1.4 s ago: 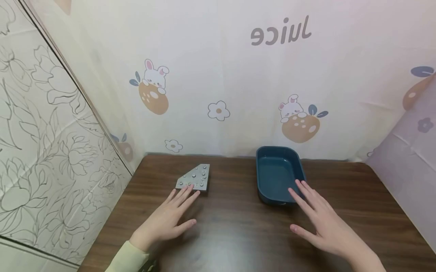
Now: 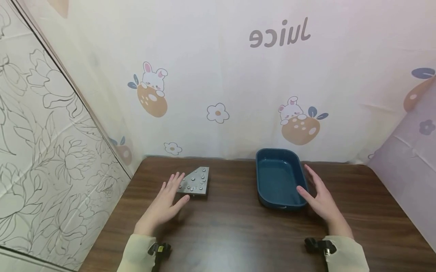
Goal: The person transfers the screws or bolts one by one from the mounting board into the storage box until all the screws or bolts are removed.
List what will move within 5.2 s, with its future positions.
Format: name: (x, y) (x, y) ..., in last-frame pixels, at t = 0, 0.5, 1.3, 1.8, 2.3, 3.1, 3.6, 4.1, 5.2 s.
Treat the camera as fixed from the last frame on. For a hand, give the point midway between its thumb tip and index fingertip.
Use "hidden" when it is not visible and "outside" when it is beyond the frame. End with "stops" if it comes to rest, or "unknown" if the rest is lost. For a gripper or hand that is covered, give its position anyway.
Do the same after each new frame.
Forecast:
left hand: (192, 186) (187, 183) (193, 176) (202, 166) (206, 165) (210, 170) stops

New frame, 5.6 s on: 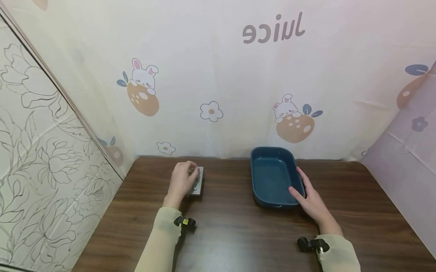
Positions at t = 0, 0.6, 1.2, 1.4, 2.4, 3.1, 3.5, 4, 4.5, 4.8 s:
short silver bolt: (198, 167) (198, 166) (198, 166) (199, 166) (203, 166) (223, 165) (238, 165) (258, 170) (263, 175) (267, 176)
left hand: (203, 168) (203, 167) (202, 166) (202, 165) (206, 163) (226, 161) (242, 162) (262, 169) (268, 174) (272, 177)

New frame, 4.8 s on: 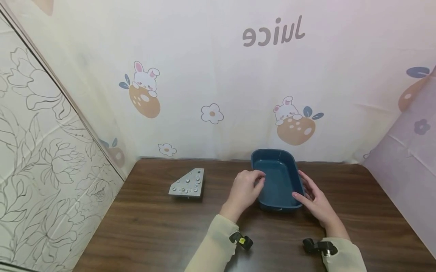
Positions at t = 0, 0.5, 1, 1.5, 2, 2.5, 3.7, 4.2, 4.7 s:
short silver bolt: (264, 178) (266, 185) (279, 205) stops
left hand: (273, 179) (276, 186) (277, 188) (276, 188) (276, 188) (275, 187) (267, 180) (253, 174) (240, 173)

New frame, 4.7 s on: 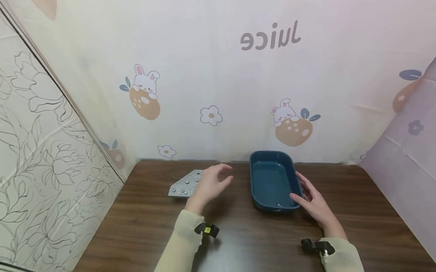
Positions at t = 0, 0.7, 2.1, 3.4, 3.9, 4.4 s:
left hand: (238, 173) (222, 176) (202, 175) (204, 180) stops

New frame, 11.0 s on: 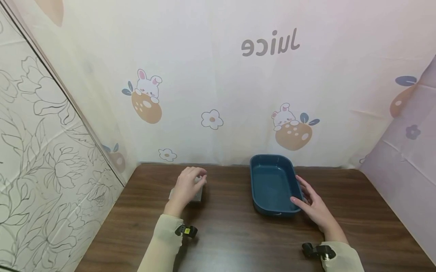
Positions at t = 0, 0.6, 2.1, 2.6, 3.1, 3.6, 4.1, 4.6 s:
long silver bolt: (203, 178) (214, 175) (256, 183) (260, 189) (263, 195) (266, 199) (266, 203) (268, 204)
left hand: (212, 176) (222, 174) (265, 182) (270, 188) (273, 193) (276, 196) (274, 194) (275, 190)

